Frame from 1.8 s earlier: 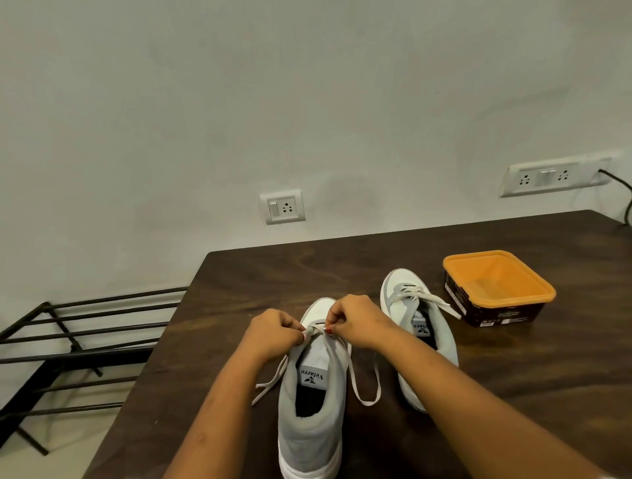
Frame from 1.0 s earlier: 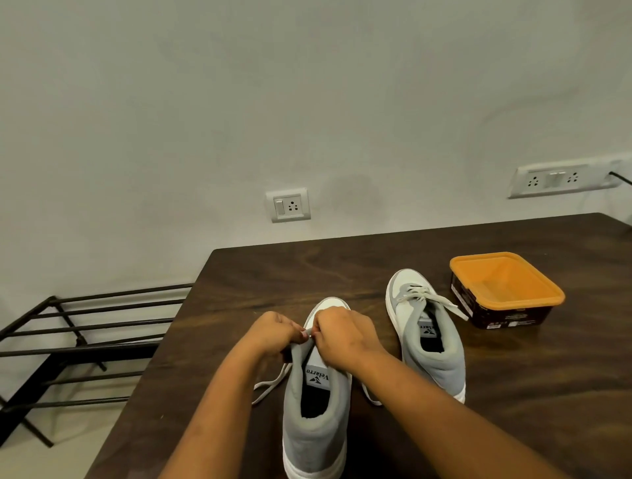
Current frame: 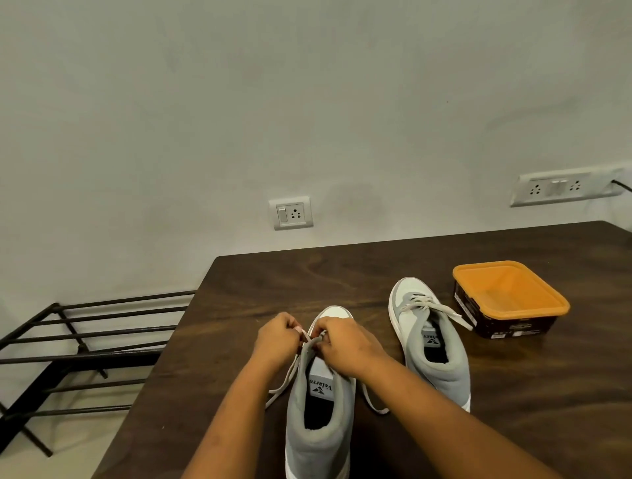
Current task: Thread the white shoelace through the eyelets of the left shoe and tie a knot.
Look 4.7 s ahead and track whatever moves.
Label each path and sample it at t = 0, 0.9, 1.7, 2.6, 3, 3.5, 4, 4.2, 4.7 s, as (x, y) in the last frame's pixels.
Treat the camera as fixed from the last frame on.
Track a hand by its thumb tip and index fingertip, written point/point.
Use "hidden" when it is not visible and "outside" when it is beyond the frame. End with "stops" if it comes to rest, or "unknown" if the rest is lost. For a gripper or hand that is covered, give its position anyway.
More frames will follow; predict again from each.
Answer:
white shoelace: (310, 339) (306, 336) (294, 367) (316, 327) (327, 325) (307, 331) (328, 333) (315, 338) (329, 336)
left hand: (291, 330)/(300, 332) (249, 274)/(258, 280) (290, 367)/(299, 366) (321, 277)/(335, 281) (317, 283)/(320, 265) (266, 323)/(264, 334) (321, 308)/(331, 311) (316, 310)/(322, 318) (324, 345)/(331, 351)
right hand: (316, 340)/(308, 335) (306, 371)/(307, 339) (312, 367)/(309, 331) (310, 333)/(307, 328) (317, 327)/(311, 333) (346, 316)/(350, 327) (335, 304)/(334, 313) (319, 344)/(340, 354) (349, 359)/(343, 364)

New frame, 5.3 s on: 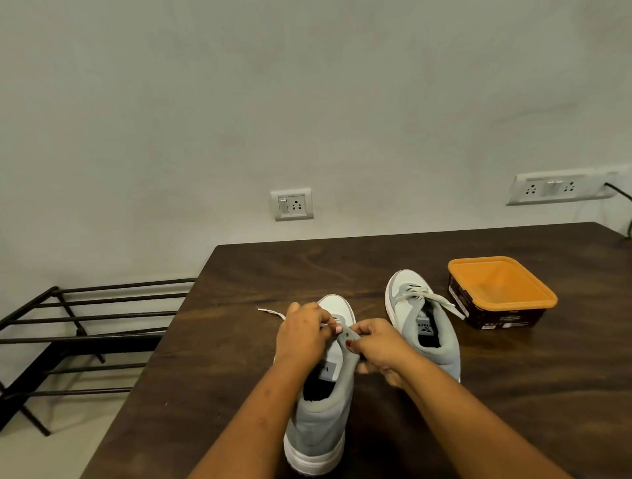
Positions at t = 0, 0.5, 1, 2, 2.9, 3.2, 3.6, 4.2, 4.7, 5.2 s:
left hand: (340, 320)/(335, 322) (345, 321)/(339, 329) (348, 324)/(339, 329) (335, 321)/(334, 323) (323, 331)/(313, 306) (320, 330)/(313, 304) (315, 324)/(316, 312) (323, 322)/(329, 312) (334, 341)/(319, 340) (329, 328)/(323, 320)
right hand: (346, 346)/(338, 341) (349, 347)/(339, 340) (353, 330)/(339, 336) (348, 327)/(343, 331) (349, 326)/(346, 324) (353, 309)/(358, 326) (352, 280)/(356, 290) (391, 294)/(361, 278) (351, 303)/(344, 304) (341, 317)/(330, 320)

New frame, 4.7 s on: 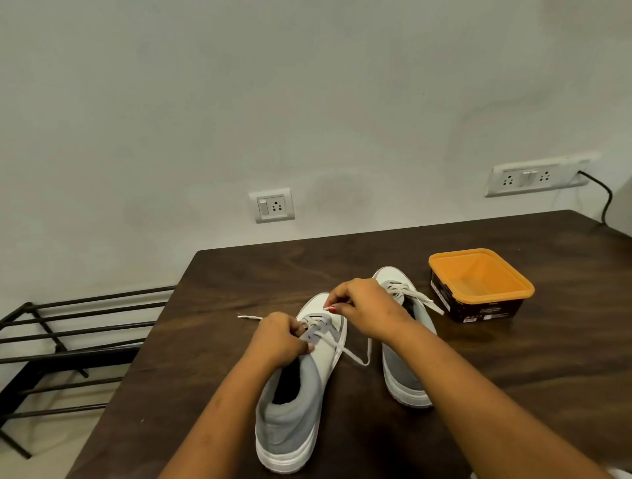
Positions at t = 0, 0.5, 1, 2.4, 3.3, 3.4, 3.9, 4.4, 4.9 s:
white shoelace: (325, 332) (314, 327) (296, 331) (287, 331) (298, 328) (298, 328) (277, 330) (294, 327) (286, 312)
left hand: (314, 345)/(300, 345) (308, 332)/(302, 324) (285, 331)/(292, 337) (281, 337)/(291, 337) (288, 323)/(283, 340) (289, 319)/(283, 338) (235, 284)/(239, 296) (274, 338)/(282, 345) (289, 272)/(300, 267)
right hand: (330, 305)/(322, 307) (320, 319)/(309, 323) (308, 329)/(296, 331) (300, 325)/(297, 314) (298, 338)/(288, 327) (299, 339)/(289, 326) (306, 340)/(307, 318) (314, 335)/(308, 320) (280, 325)/(277, 309)

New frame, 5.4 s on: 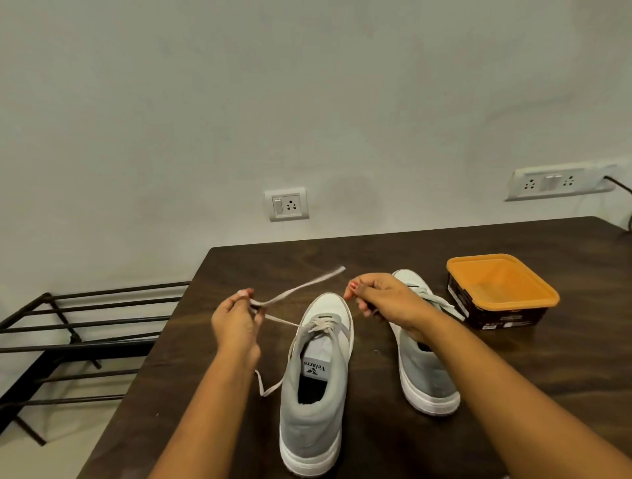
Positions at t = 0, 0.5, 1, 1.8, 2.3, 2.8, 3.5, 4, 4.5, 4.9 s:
white shoelace: (294, 318) (305, 322) (301, 315) (321, 320) (333, 322) (335, 324) (334, 321) (346, 323) (351, 322) (340, 324)
left hand: (248, 293)/(256, 289) (315, 288)/(319, 286) (261, 290)/(267, 304) (312, 319)/(318, 317) (327, 329)/(335, 330) (327, 329)/(335, 333) (330, 329)/(330, 311) (313, 328)/(325, 311) (315, 326)/(315, 319) (312, 325)/(313, 322)
right hand: (350, 281)/(343, 298) (298, 318)/(292, 313) (353, 291)/(355, 305) (318, 328)/(336, 328) (342, 347)/(335, 344) (337, 347)/(336, 342) (340, 333)/(338, 336) (411, 275)/(400, 268) (395, 257)/(379, 246) (357, 316)/(359, 327)

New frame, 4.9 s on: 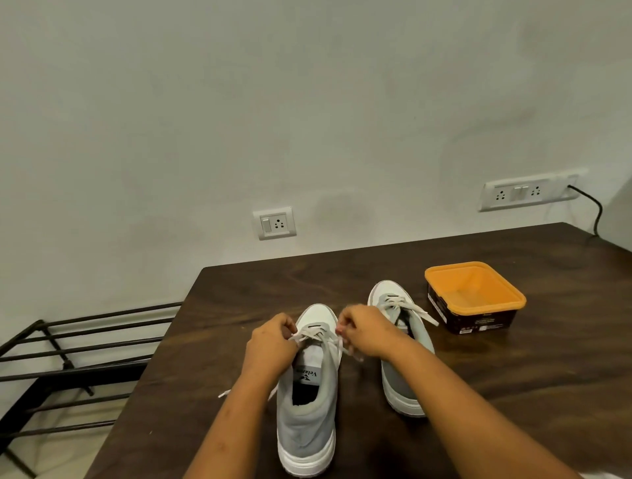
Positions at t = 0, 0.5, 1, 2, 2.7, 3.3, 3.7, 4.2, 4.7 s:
white shoelace: (322, 335) (317, 340) (321, 338) (305, 338) (316, 336) (297, 344) stops
left hand: (296, 337)/(297, 334) (319, 349)/(314, 346) (323, 361)/(311, 358) (291, 347)/(295, 348) (290, 347)/(291, 349) (282, 347)/(294, 350) (291, 349)/(294, 352) (272, 334)/(280, 334) (294, 335)/(289, 349)
right hand: (338, 326)/(340, 337) (337, 352)/(318, 359) (326, 340)/(322, 343) (311, 330)/(310, 336) (322, 311)/(320, 315) (300, 334)/(302, 340) (302, 337)/(299, 341) (297, 342)/(288, 334) (300, 340)/(291, 334)

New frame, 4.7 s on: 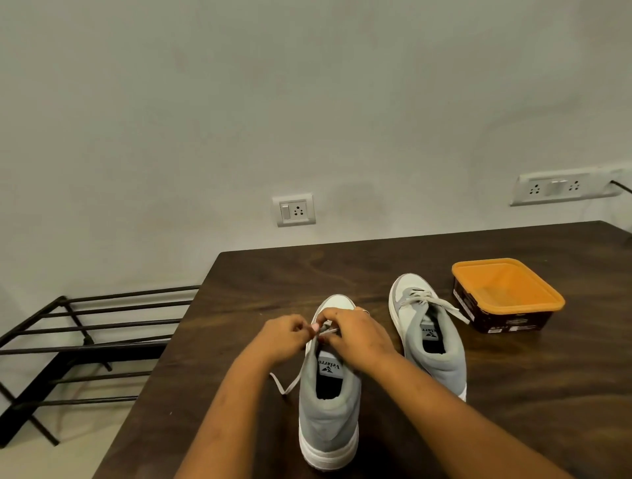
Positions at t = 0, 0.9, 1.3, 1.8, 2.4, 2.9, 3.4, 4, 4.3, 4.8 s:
white shoelace: (318, 330) (310, 341) (317, 335) (314, 336) (307, 334) (302, 331) (316, 320) (334, 324) stops
left hand: (316, 325)/(311, 339) (273, 345)/(267, 352) (293, 376)/(303, 349) (296, 345)/(306, 351) (272, 323)/(291, 335) (290, 282)/(306, 266) (302, 289)/(294, 261) (324, 328)/(336, 307) (318, 328)/(332, 308) (328, 325)/(331, 323)
right hand: (323, 330)/(314, 323) (334, 339)/(320, 325) (328, 342)/(325, 321) (332, 335)/(329, 315) (316, 333)/(309, 326) (306, 329)/(303, 319) (320, 313)/(316, 323) (347, 311)/(339, 311) (343, 324)/(335, 322) (338, 342)/(344, 341)

